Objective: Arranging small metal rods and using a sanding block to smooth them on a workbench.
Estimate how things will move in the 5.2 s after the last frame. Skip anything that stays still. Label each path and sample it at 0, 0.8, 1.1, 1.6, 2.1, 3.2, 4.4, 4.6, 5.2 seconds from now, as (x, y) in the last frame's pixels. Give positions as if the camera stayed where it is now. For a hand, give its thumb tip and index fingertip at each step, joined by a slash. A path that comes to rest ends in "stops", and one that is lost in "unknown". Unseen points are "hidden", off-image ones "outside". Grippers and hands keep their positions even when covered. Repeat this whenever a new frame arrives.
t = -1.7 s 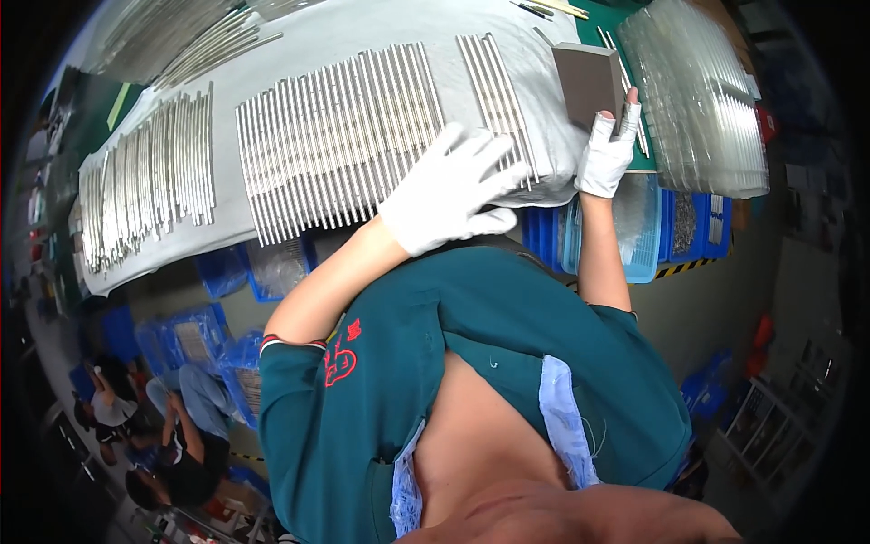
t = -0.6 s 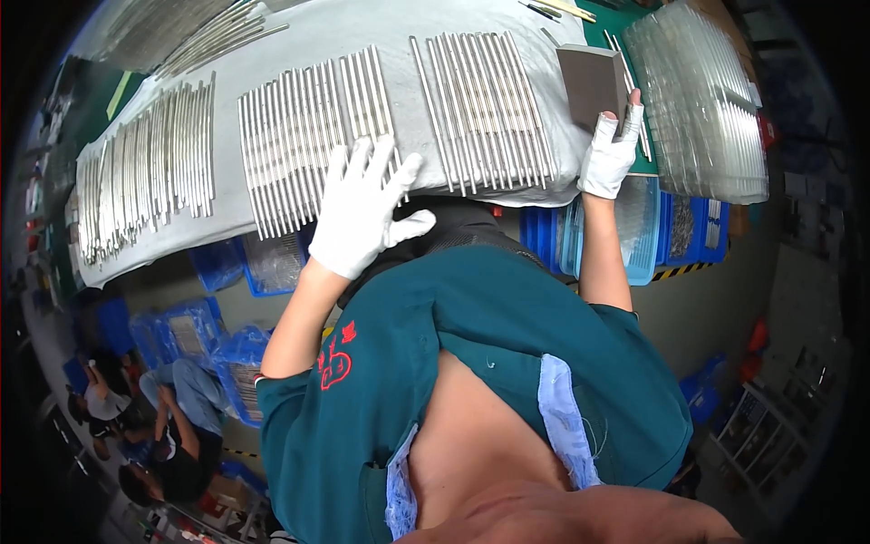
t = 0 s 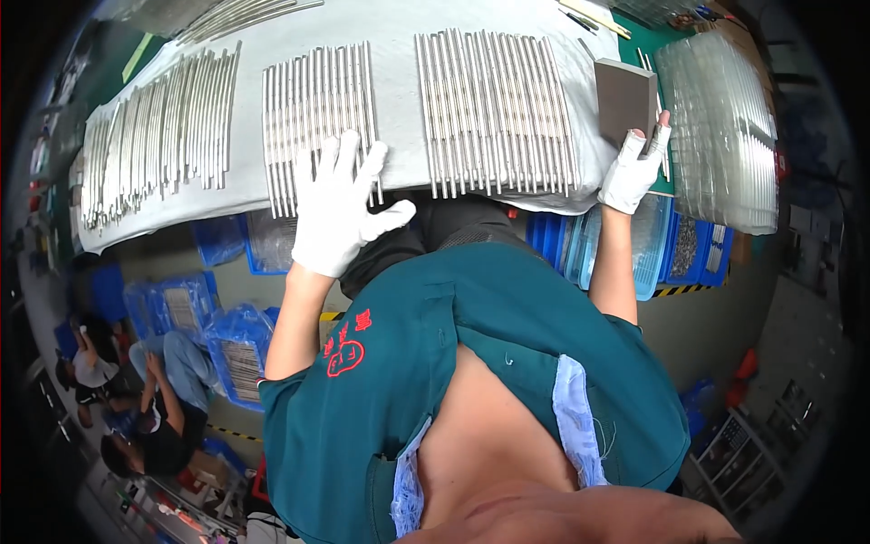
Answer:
row of silver metal rods: (428, 120) (423, 114) (415, 113) (432, 111) (429, 110) (451, 114) (438, 114) (432, 114) (440, 115)
left hand: (409, 208)/(380, 145) (363, 192)/(321, 146) (408, 203)/(373, 145) (338, 169)/(335, 131) (203, 112)/(268, 68) (412, 145)/(382, 88) (381, 139)/(363, 96) (461, 156)/(435, 90) (477, 165)/(458, 99)

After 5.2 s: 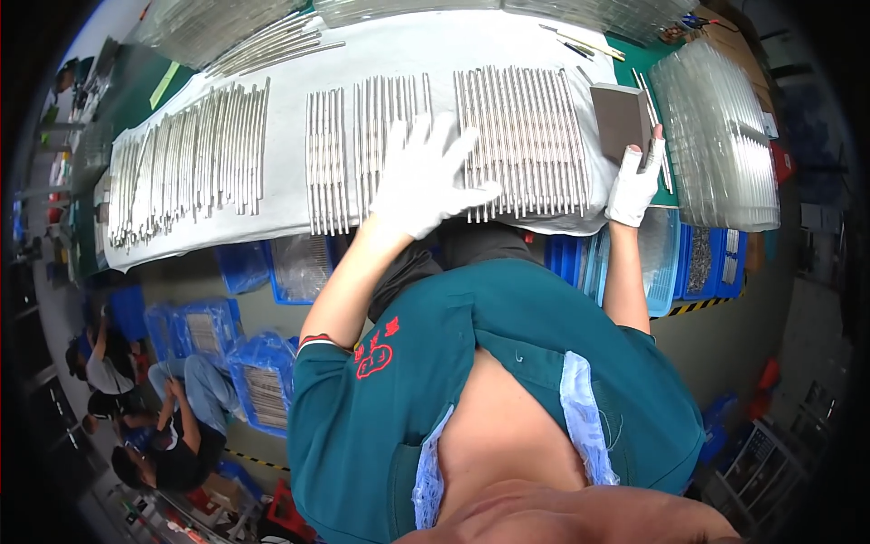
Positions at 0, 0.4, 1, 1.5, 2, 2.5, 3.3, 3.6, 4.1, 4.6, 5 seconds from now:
row of silver metal rods: (455, 147) (449, 144) (443, 138) (443, 137) (430, 143) (440, 145) (444, 144) (456, 144) (458, 143) (448, 141) (448, 141)
left hand: (491, 192)/(470, 131) (512, 204)/(501, 142) (568, 212)/(574, 153) (589, 216)/(597, 159) (497, 178)/(486, 123) (539, 175)/(535, 132) (423, 161)/(402, 123) (394, 162)/(372, 128) (382, 178)/(399, 157) (386, 230)/(380, 239) (398, 197)/(400, 220)

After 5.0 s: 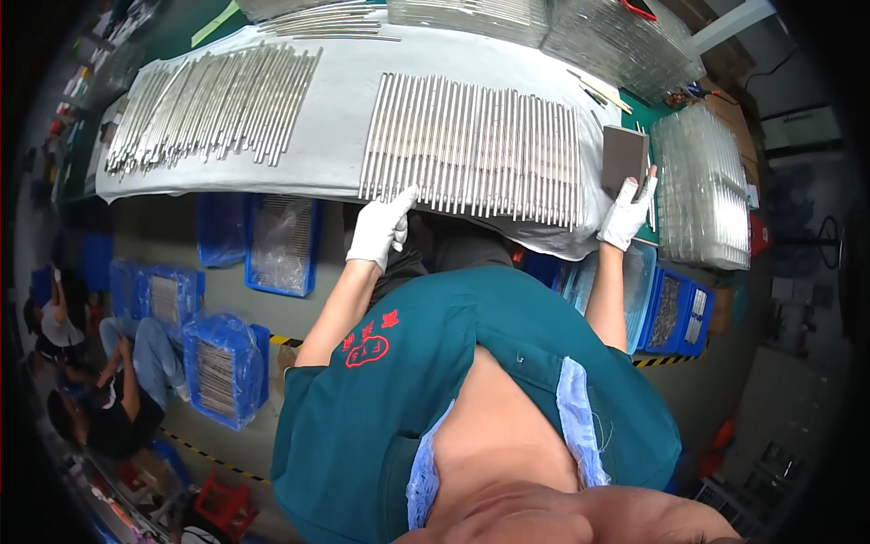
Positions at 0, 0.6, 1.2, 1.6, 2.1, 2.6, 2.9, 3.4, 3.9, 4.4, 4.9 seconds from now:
dark gray sanding block: (625, 159) (540, 119) (452, 149) (422, 138) (444, 142) (621, 166) (621, 165) (621, 167) (619, 167) (622, 163) (626, 164)
silver metal rod: (423, 140) (406, 212) (413, 197) (419, 199) (420, 199) (367, 150) (360, 126) hidden hidden hidden hidden
left hand: (414, 188)/(410, 210) (404, 251)/(402, 269) (405, 222)/(418, 220) (414, 230)/(416, 216) (413, 230)/(414, 214) (357, 211)/(359, 189) (355, 159)/(342, 141) (395, 124)/(369, 125) (401, 119)/(377, 121) (463, 93)/(451, 75) (461, 94)/(450, 73)
right hand: (633, 177)/(656, 168) (541, 142)/(587, 104) (476, 162)/(463, 121) (457, 150)/(437, 121) (472, 155)/(455, 126) (614, 183)/(649, 164) (611, 184)/(649, 168) (609, 185)/(648, 172) (608, 184)/(645, 172) (612, 182)/(650, 170) (615, 182)/(653, 171)

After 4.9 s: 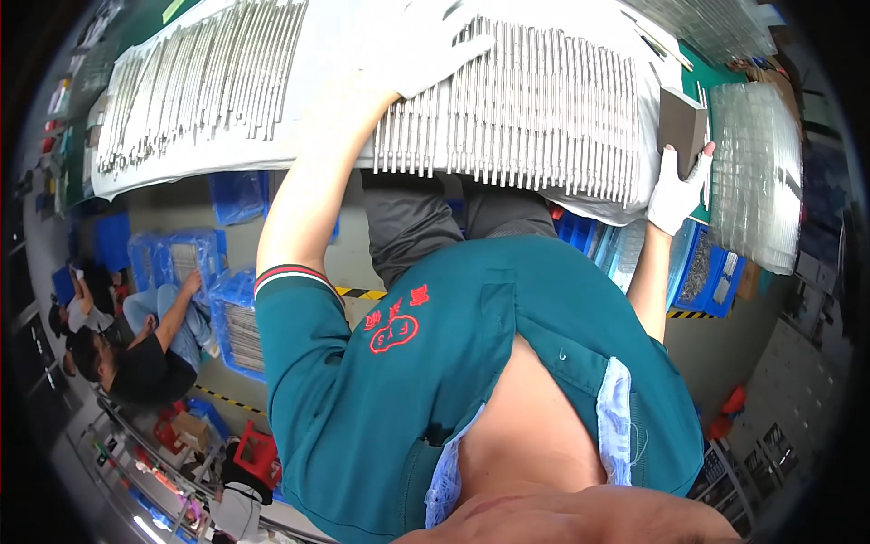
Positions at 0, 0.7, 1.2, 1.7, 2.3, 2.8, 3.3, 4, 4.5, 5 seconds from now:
row of silver metal rods: (508, 105) (507, 104) (500, 103) (508, 107) (505, 103) (501, 98) (521, 106) (500, 108) (515, 106) (530, 109)
left hand: (493, 34)/(476, 7) (576, 70)/(561, 31) (524, 52)/(510, 17) (611, 111)/(619, 74) (626, 143)/(642, 114) (571, 124)/(592, 97) (553, 89)/(577, 61) (457, 40)/outside (522, 84)/(535, 52) (588, 195)/(606, 142)
right hand: (669, 147)/(711, 142) (666, 146)/(709, 143) (666, 147)/(710, 143) (655, 146)/(702, 140) stops

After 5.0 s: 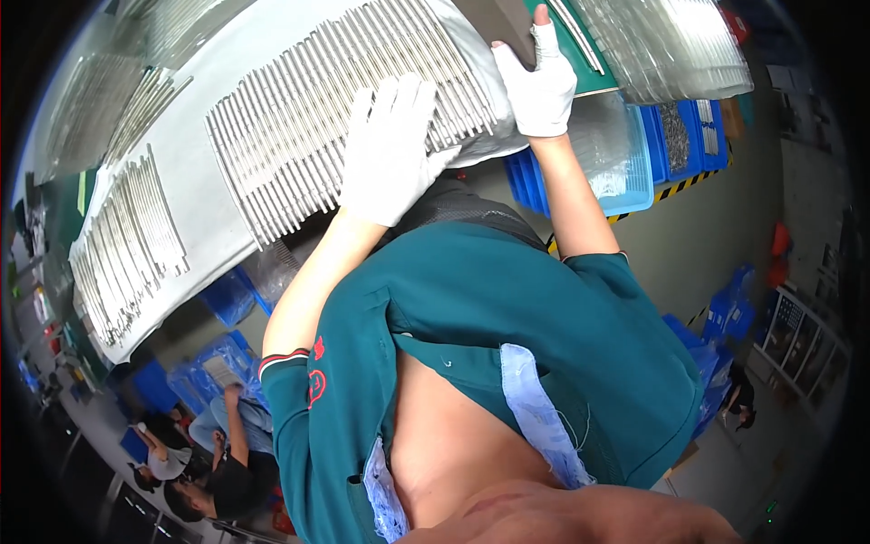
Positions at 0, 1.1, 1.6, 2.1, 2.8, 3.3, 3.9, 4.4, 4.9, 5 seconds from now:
dark gray sanding block: (498, 20) (497, 16) (503, 12) (321, 51) (310, 102) (217, 218) (232, 218) (220, 212) (235, 200) (238, 197)
row of silver metal rods: (347, 112) (332, 102) stops
silver metal rod: hidden (406, 86) (187, 122) (280, 262) (281, 249) (284, 250) (294, 252) (286, 243) stops
left hand: (452, 147)/(430, 86) (448, 143)/(423, 106) (200, 120)/(234, 107) (260, 234)/(283, 244) (263, 228)/(283, 224) (268, 224)/(286, 214) (272, 223)/(278, 216) (271, 220)/(289, 211) (283, 228)/(283, 213) (287, 231)/(279, 214)
right hand: (493, 47)/(538, 8) (496, 48)/(541, 5) (502, 40)/outside (347, 76)/outside (340, 123)/(315, 61) (256, 203)/(211, 215) (260, 203)/(215, 220) (260, 195)/(214, 207) (281, 189)/(230, 191) (284, 189)/(232, 190)

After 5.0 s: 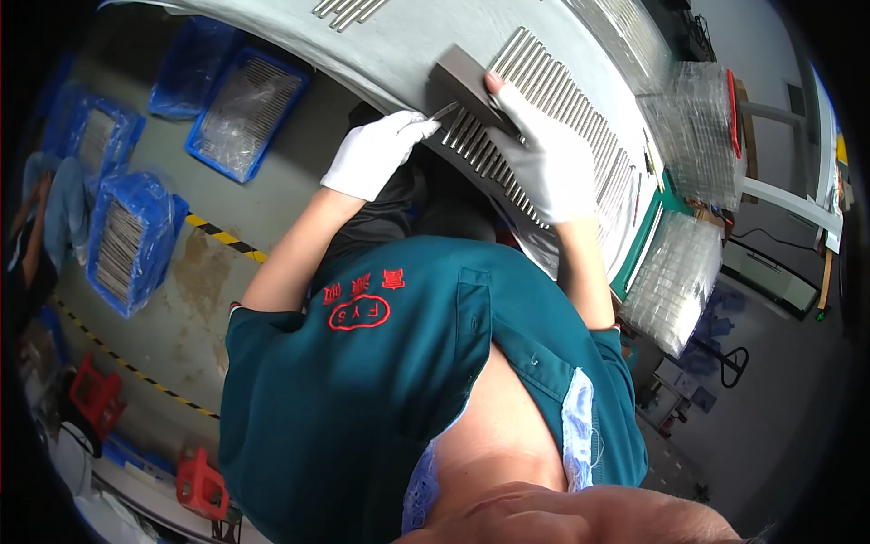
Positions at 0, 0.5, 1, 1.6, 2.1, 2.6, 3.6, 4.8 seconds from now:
dark gray sanding block: (476, 88) (515, 136) (499, 120) (650, 186) (641, 226) (639, 227) (639, 226) hidden
row of silver metal rods: (541, 129) (541, 129) (541, 129) (541, 129) (541, 129) (529, 144) (521, 138) (536, 144)
silver metal rod: (397, 147) (408, 137) (403, 139) (403, 128) hidden hidden hidden hidden
left hand: (420, 141)/(433, 125) (415, 139)/(430, 122) (419, 143)/(423, 134) (406, 144)/(414, 130) (404, 36)/(431, 12) (435, 69)/(469, 56) (528, 63)/(532, 35) (428, 139)/(457, 101)
right hand: (500, 139)/(494, 86) (531, 174)/(533, 120) (514, 153)/(511, 101) (625, 207)/(666, 202) (621, 234)/(654, 246) stops

